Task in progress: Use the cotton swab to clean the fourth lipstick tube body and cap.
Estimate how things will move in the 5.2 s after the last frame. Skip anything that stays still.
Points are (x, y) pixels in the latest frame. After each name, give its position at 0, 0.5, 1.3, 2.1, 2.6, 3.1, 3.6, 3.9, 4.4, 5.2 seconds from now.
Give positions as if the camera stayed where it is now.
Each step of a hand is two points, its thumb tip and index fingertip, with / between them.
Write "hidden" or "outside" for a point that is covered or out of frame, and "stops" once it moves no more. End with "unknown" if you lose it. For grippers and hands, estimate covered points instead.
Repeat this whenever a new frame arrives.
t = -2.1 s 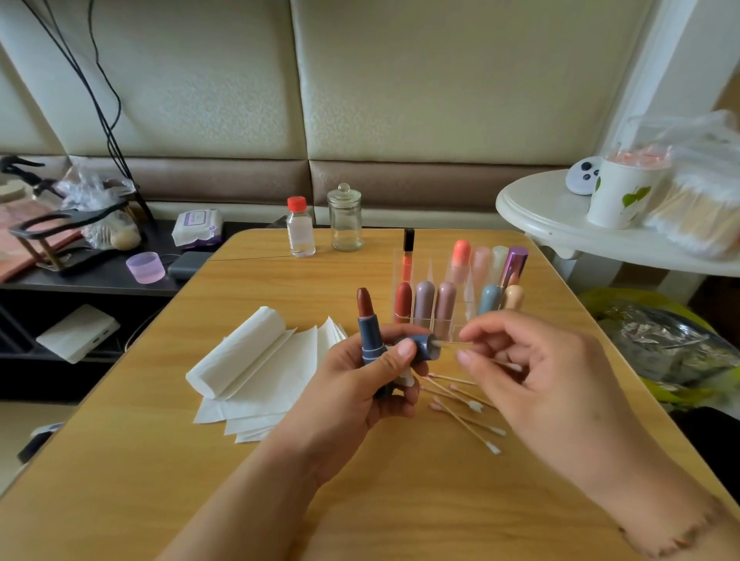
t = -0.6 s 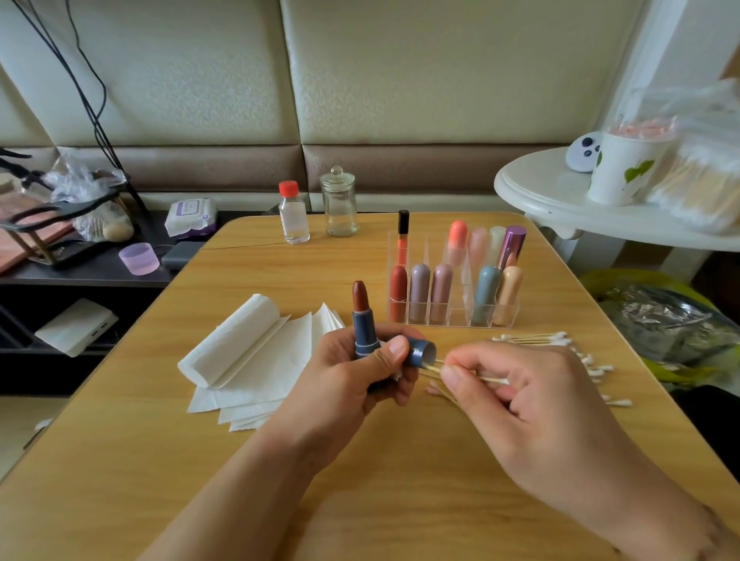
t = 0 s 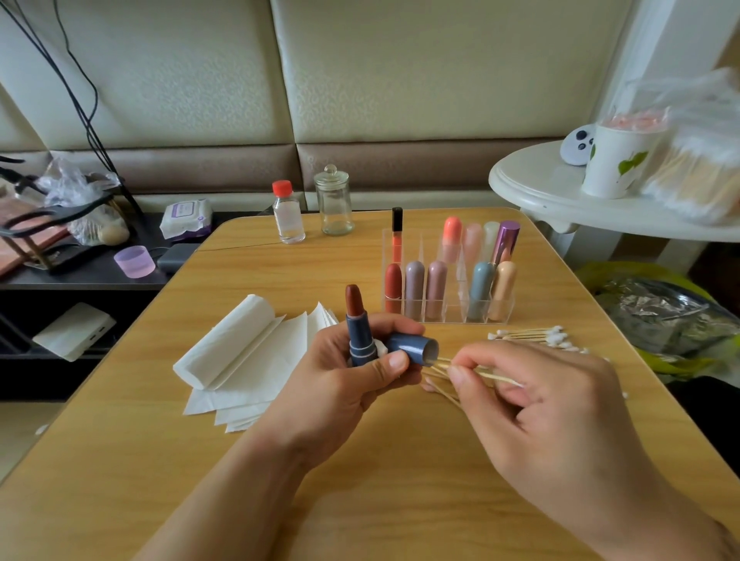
open red-brown lipstick in blue tube: (360, 333) (356, 333) (372, 334) (372, 334) (364, 335) (342, 326) (344, 329) (346, 330) (347, 331) (364, 334)
blue lipstick cap: (413, 348) (410, 347) (424, 370) (425, 365) (423, 365) (406, 352) (408, 354) (410, 352) (412, 358) (424, 364)
small crumpled white tissue: (380, 348) (377, 347) hidden hidden (387, 357) (368, 338) (369, 340) (371, 342) (372, 347) (386, 351)
wooden cotton swab: (474, 371) (474, 376) (468, 372) (479, 358) (479, 366) (449, 359) (448, 386) (450, 377) (451, 378) (439, 381)
left hand: (409, 361)/(427, 335) (409, 363)/(424, 332) (416, 356)/(436, 371) (416, 356)/(437, 366) (423, 379)/(434, 350) (411, 347)/(413, 334) (397, 348)/(411, 339) (414, 354)/(411, 338) (399, 363)/(414, 347) (429, 363)/(430, 342)
right hand: (454, 370)/(451, 385) (456, 367)/(453, 385) (455, 367)/(458, 393) (465, 353)/(462, 367) (468, 366)/(453, 355) (478, 360)/(472, 350) (456, 378)/(451, 391) (455, 375)/(451, 399) (467, 376)/(459, 372) (456, 375)/(448, 378)

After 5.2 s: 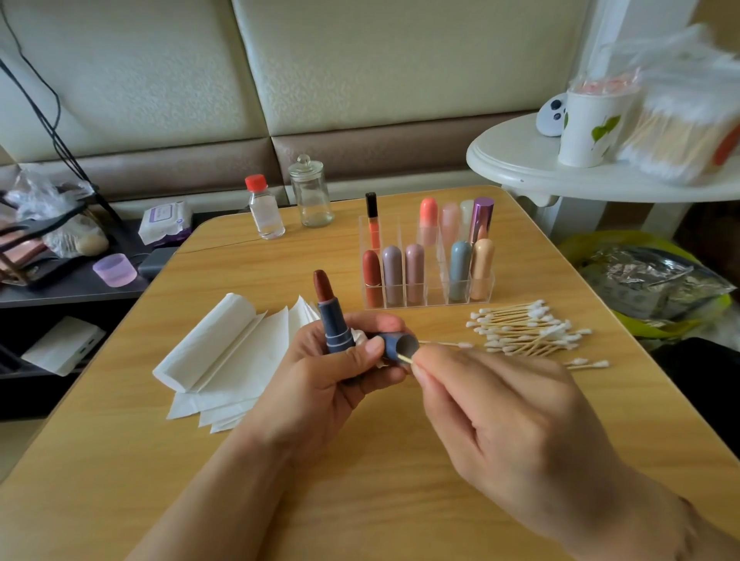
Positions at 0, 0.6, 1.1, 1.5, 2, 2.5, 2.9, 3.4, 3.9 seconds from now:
open red-brown lipstick in blue tube: (334, 323) (330, 324) (347, 338) (320, 328) (333, 332) (340, 334) (344, 339) (342, 338) (337, 339)
blue lipstick cap: (398, 348) (394, 348) (407, 352) (382, 338) (397, 342) (403, 348) (408, 356) (406, 356) (401, 359)
small crumpled white tissue: (358, 338) (356, 338) (372, 348) (351, 339) (362, 345) (370, 348) stops
wooden cotton swab: (414, 363) (415, 368) (425, 350) (429, 359) (424, 360) (421, 357) (426, 362) hidden hidden
left hand: (400, 346)/(404, 326) (395, 349)/(402, 328) (409, 355)/(419, 323) (388, 356)/(392, 317) (401, 358)/(404, 321) (404, 361)/(413, 327) stops
right hand: (429, 356)/(424, 360) (428, 362)/(427, 371) (442, 343)/(437, 349) (445, 345)/(426, 343) (432, 352)/(430, 342) (432, 328)/(432, 339) (437, 322)/(437, 349) (450, 325)/(436, 347) (446, 334)/(430, 352)

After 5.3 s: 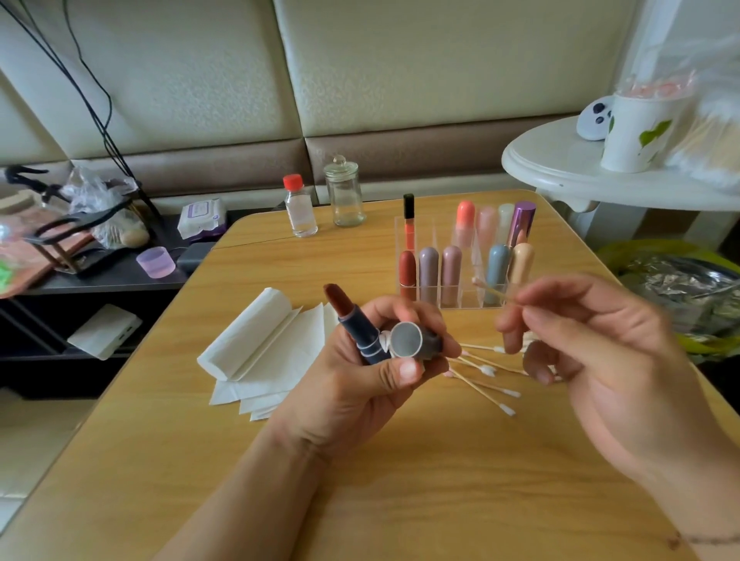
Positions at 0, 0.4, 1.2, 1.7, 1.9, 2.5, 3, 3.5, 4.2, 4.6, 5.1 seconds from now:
open red-brown lipstick in blue tube: (360, 330) (366, 323) (374, 322) (349, 311) (345, 309) (353, 312) (350, 310) (357, 314) (365, 321) (365, 321) (380, 320)
blue lipstick cap: (414, 341) (423, 330) (441, 342) (404, 303) (402, 300) (413, 306) (412, 306) (424, 320) (431, 331) (436, 329) (448, 340)
small crumpled white tissue: (385, 340) (396, 336) (401, 335) (370, 309) (369, 307) (378, 313) (376, 315) (389, 324) (399, 335) (397, 333) (406, 332)
wooden cotton swab: (515, 298) (506, 311) (482, 321) (502, 354) (504, 364) stops
wooden cotton swab: hidden hidden hidden hidden hidden (551, 318) (558, 269) (541, 272) (487, 312) (503, 292) (481, 342)
left hand: (436, 356)/(431, 318) (434, 345)/(438, 311) (434, 343)/(450, 326) (406, 319)/(411, 300) (405, 318)/(408, 298) (418, 328)/(416, 300) (420, 327)/(418, 301) (427, 337)/(425, 311) (433, 343)/(434, 314) (437, 346)/(437, 313) (440, 345)/(451, 328)
right hand: (547, 326)/(526, 313) (524, 318)/(515, 308) (509, 326)/(485, 317) (484, 367)/(478, 352) (474, 375)/(474, 356) (522, 313)/(517, 311) (549, 272)/(540, 276) (535, 273)/(521, 297) (484, 322)/(463, 285) (548, 261)/(543, 251) (490, 334)/(482, 349)

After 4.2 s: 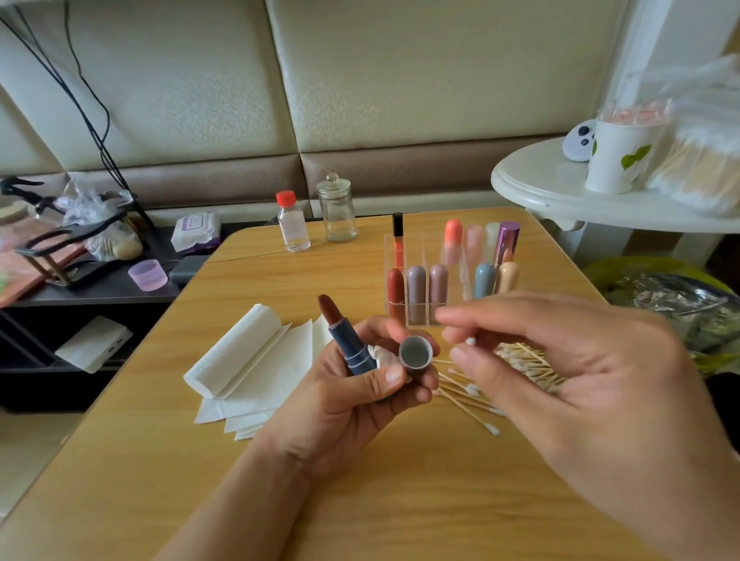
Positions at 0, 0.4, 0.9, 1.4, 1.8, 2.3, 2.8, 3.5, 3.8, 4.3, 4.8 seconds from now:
open red-brown lipstick in blue tube: (349, 342) (349, 342) (366, 339) (374, 346) (374, 349) (375, 347) (371, 346) (370, 343) (371, 346) (377, 349) (386, 351)
blue lipstick cap: (414, 353) (418, 351) (433, 360) (435, 373) (434, 374) (439, 375) (438, 378) (441, 377) (441, 381) (442, 384) (447, 384)
small crumpled white tissue: (383, 356) (381, 355) (391, 352) (398, 359) (396, 362) (399, 361) (397, 360) (397, 360) (399, 361) (402, 365) (408, 365)
wooden cotton swab: (465, 337) (480, 318) (464, 363) (470, 368) (498, 391) (483, 391) (482, 417) (503, 382) (502, 413) (495, 423) (508, 406)
left hand: (416, 365)/(418, 335) (419, 368)/(420, 334) (424, 366)/(435, 348) (425, 369)/(434, 357) (426, 376)/(434, 358) (426, 370)/(437, 359) (426, 371)/(438, 364) (426, 372)/(442, 364) (427, 375)/(443, 365) (431, 376)/(443, 368) (441, 378)/(445, 362)
right hand: (462, 346)/(441, 310) (522, 289)/(516, 280) (473, 355)/(465, 370) (471, 386)/(479, 411) (497, 380)/(504, 413) (491, 395)/(489, 421) (492, 422)/(481, 433) (517, 386)/(506, 393) (515, 413)/(510, 435) (507, 421)/(516, 450) (517, 422)/(531, 448)

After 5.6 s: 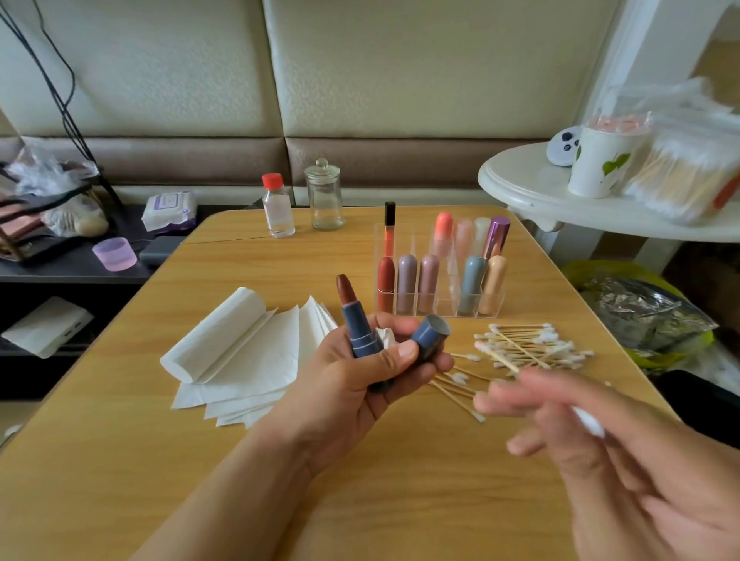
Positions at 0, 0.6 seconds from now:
small crumpled white tissue: (385, 338) (398, 347)
wooden cotton swab: (532, 383) (477, 355)
left hand: (418, 350)/(423, 331) (430, 367)/(428, 343)
right hand: (551, 406)/(499, 381) (491, 357)/(478, 344)

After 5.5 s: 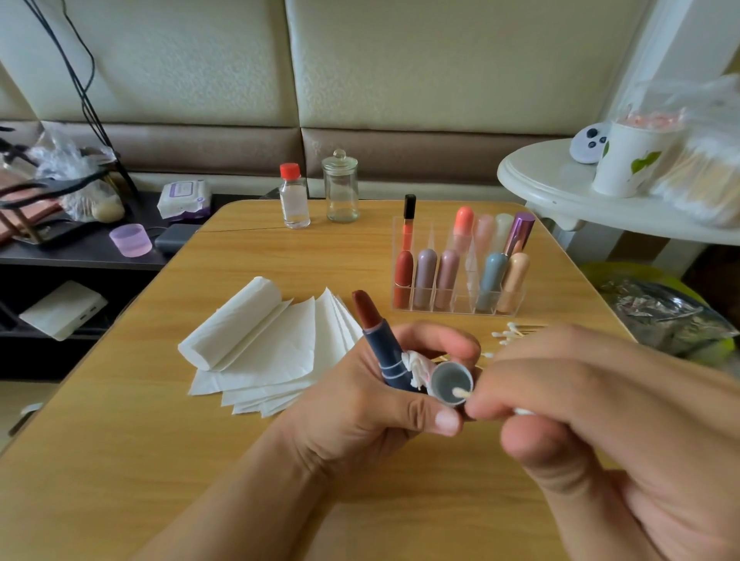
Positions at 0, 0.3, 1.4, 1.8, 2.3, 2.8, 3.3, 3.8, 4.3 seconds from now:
open red-brown lipstick in blue tube: hidden hidden hidden (414, 358) (413, 359) (410, 360) (369, 317) (341, 303) (365, 310)
blue lipstick cap: hidden hidden hidden (485, 406) (484, 406) (478, 406) (447, 342) (420, 310) (445, 338)
small crumpled white tissue: hidden hidden hidden (446, 378) (444, 379) (441, 380) (407, 331) (379, 306) (399, 319)
wooden cotton swab: hidden hidden hidden (528, 437) (529, 436) (548, 444) (567, 363) (471, 378) (471, 378)

